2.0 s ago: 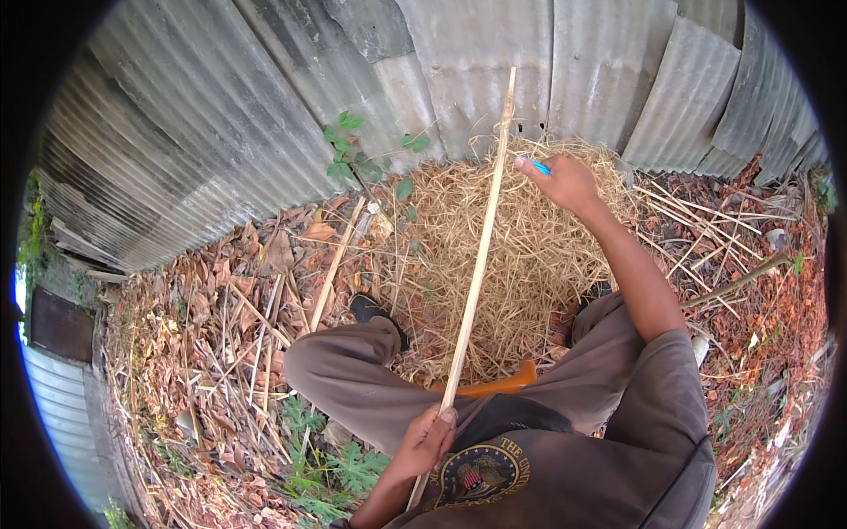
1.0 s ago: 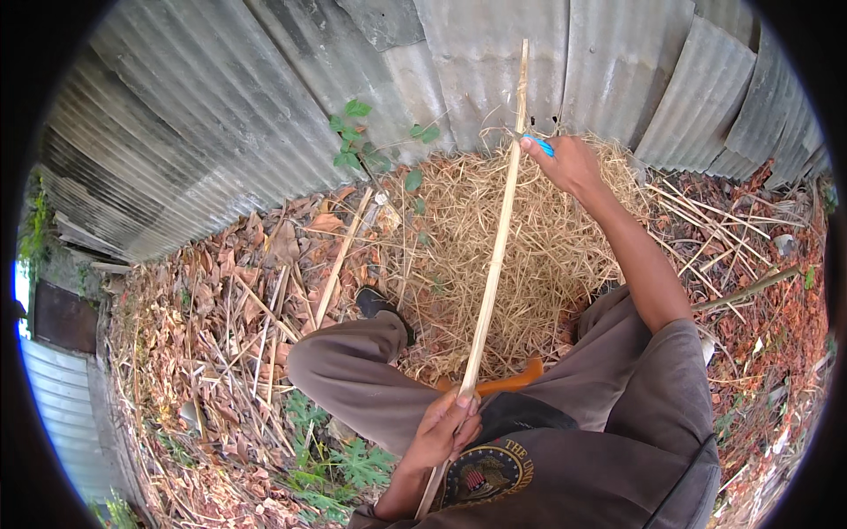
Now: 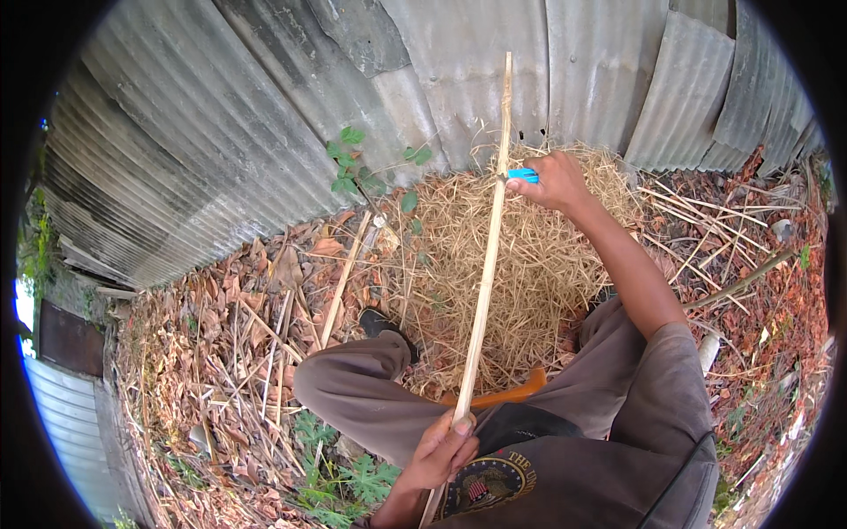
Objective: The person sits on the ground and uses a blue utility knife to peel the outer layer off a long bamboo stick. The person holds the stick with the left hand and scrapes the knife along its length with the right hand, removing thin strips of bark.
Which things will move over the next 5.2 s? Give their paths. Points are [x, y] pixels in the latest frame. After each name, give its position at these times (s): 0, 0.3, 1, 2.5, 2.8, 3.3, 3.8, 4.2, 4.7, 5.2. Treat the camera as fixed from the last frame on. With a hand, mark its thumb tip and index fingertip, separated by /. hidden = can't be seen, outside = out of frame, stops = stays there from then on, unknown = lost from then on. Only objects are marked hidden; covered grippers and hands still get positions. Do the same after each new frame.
long bamboo stick: [486, 288] [510, 297] [434, 286] [513, 298] [522, 342] [425, 272] [470, 284] [493, 298] [510, 318] [450, 301]
blue utility knife: [527, 176] [564, 144] [494, 233] [563, 136] [597, 125] [523, 200] [509, 181] [535, 167] [566, 156] [503, 239]
left hand: [461, 419]/[470, 433] [473, 435]/[479, 447] [428, 397]/[438, 412] [479, 455]/[477, 451] [457, 467]/[445, 467] [420, 401]/[434, 414] [461, 418]/[462, 409] [470, 439]/[472, 428] [471, 448]/[469, 437] [442, 413]/[445, 402]
right hand: [503, 183]/[535, 182] [542, 148]/[570, 151] [470, 247]/[503, 246] [536, 139]/[565, 149] [569, 133]/[603, 135] [500, 207]/[534, 214] [481, 196]/[521, 208] [502, 174]/[541, 195] [548, 158]/[582, 165] [485, 248]/[526, 246]

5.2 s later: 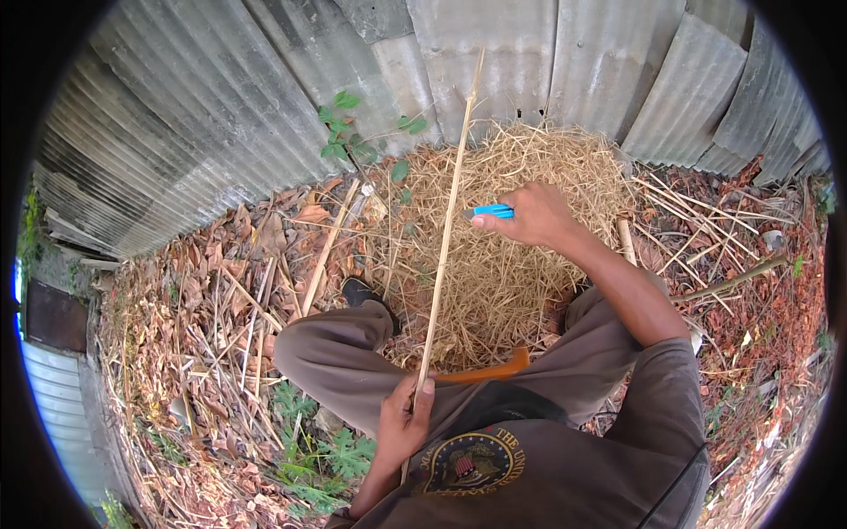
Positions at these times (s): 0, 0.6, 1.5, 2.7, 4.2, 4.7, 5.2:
long bamboo stick: [441, 271] [464, 253] [483, 286] [474, 287] [449, 257] [450, 259] [455, 250]
blue utility knife: [499, 212] [514, 153] [551, 142] [517, 128] [490, 206] [491, 193] [498, 164]
left hand: [427, 387]/[429, 377] [441, 393]/[445, 378] [435, 427]/[433, 410] [440, 407]/[439, 392] [425, 380]/[452, 374] [417, 383]/[451, 386] [423, 392]/[456, 398]
right hand: [480, 218]/[521, 221] [485, 158]/[521, 179] [532, 149]/[565, 145] [502, 132]/[510, 130] [469, 208]/[510, 208] [467, 213]/[507, 204] [478, 159]/[510, 162]

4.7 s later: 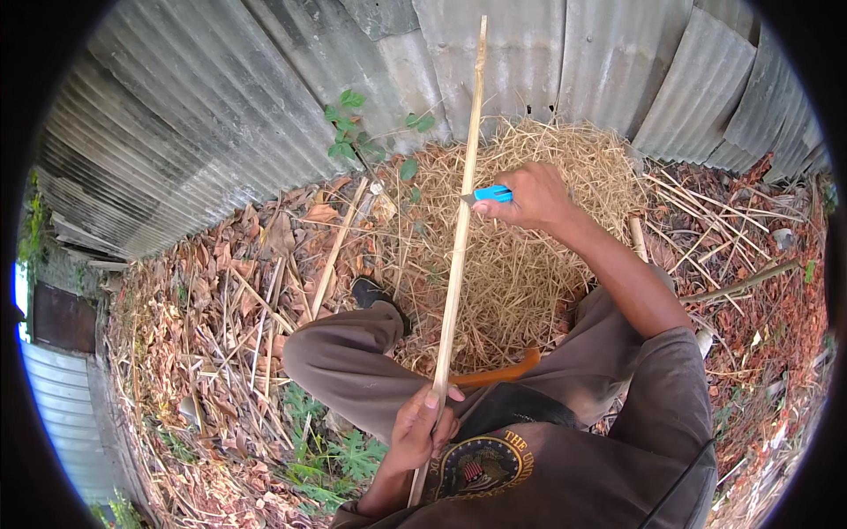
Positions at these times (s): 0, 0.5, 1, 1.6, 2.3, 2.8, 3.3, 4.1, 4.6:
long bamboo stick: [457, 264] [461, 256] [493, 264] [478, 272] [504, 286] [439, 276] [449, 265] [472, 272] [501, 293]
blue utility knife: [498, 194] [504, 164] [557, 134] [524, 167] [564, 121] [510, 193] [484, 218] [516, 173] [563, 126]
left hand: [426, 392]/[459, 394] [431, 402]/[464, 406] [446, 409]/[476, 417] [440, 418]/[470, 423] [460, 427]/[472, 429] [424, 387]/[445, 394] [425, 390]/[452, 398] [428, 403]/[455, 420] [458, 427]/[472, 435]
right hand: [473, 216]/[514, 205] [483, 160]/[516, 161] [532, 132]/[562, 156] [503, 168]/[538, 177] [543, 122]/[572, 131] [486, 204]/[528, 208] [465, 232]/[508, 222] [488, 190]/[524, 185] [539, 127]/[572, 138]

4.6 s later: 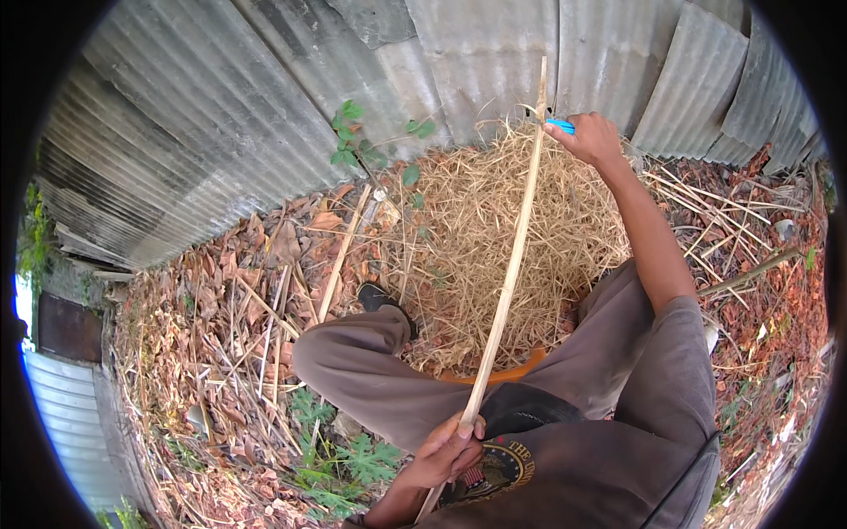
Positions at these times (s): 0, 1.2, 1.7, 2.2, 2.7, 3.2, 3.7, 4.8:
long bamboo stick: [507, 292] [469, 278] [503, 285] [486, 290] [496, 281] [468, 285] [424, 278] [484, 276]
blue utility knife: [564, 127] [508, 179] [557, 123] [560, 138] [558, 120] [544, 125] [547, 158] [529, 143]
left hand: [467, 424]/[480, 433] [444, 396]/[461, 408] [462, 427]/[475, 438] [458, 418]/[455, 423] [464, 407]/[473, 417] [442, 390]/[454, 402] [414, 390]/[432, 401] [452, 416]/[469, 425]
right hand: [540, 129]/[573, 139] [483, 199]/[521, 194] [533, 121]/[563, 140] [538, 144]/[574, 158] [532, 114]/[537, 113] [523, 114]/[533, 137] [529, 168]/[554, 168] [503, 153]/[540, 170]

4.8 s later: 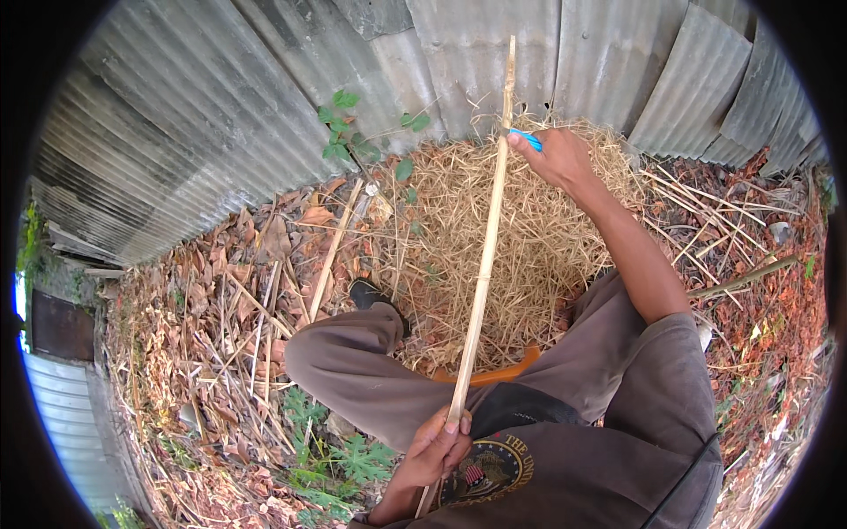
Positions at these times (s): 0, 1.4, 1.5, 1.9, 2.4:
long bamboo stick: [483, 278] [455, 268] stops
blue utility knife: [531, 140] [492, 212] [497, 200] [499, 182] [496, 206]
left hand: [449, 422]/[466, 429] [437, 386]/[455, 396] [439, 388]/[457, 397] [439, 402]/[455, 411] [438, 408]/[455, 418]
right hand: [504, 150]/[540, 168] [472, 228]/[514, 222] [471, 220]/[512, 214] [474, 199]/[517, 198] [481, 199]/[525, 204]

